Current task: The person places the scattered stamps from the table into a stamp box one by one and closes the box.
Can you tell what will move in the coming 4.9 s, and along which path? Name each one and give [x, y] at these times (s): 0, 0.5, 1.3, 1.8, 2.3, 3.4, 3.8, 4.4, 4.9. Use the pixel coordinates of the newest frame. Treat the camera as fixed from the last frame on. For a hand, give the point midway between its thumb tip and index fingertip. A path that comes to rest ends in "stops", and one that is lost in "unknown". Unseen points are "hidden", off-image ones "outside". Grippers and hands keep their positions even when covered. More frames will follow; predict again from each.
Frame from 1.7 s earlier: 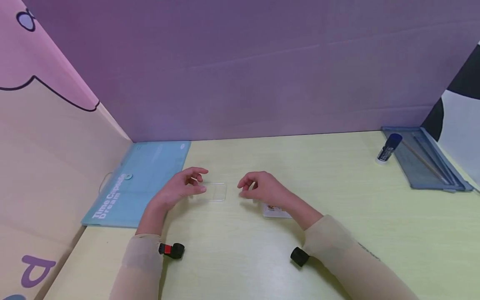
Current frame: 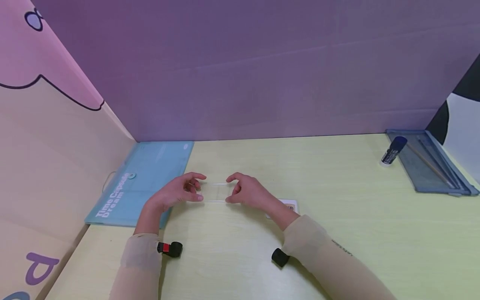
clear plastic stamp box lid: [215, 193] [215, 193] [215, 194] [214, 194] [216, 196] [234, 190] [240, 190] [251, 193] [260, 196]
left hand: [215, 187] [216, 191] [216, 192] [216, 193] [218, 193] [234, 188] [239, 188] [249, 191] [257, 194]
right hand: [236, 190] [236, 192] [236, 193] [235, 193] [237, 194] [255, 190] [261, 189] [272, 193] [281, 196]

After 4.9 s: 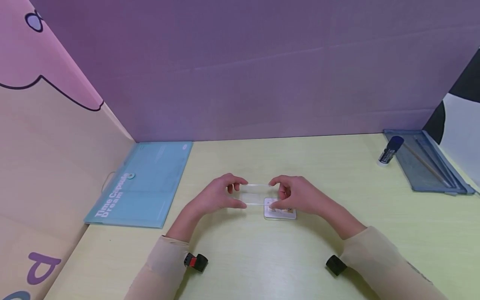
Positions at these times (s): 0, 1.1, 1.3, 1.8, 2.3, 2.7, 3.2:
clear plastic stamp box lid: [258, 195] [274, 206] [276, 206] [280, 207] stops
left hand: [256, 193] [270, 202] [272, 203] [276, 205] stops
right hand: [279, 195] [294, 203] [296, 204] [300, 206] [302, 207] stops

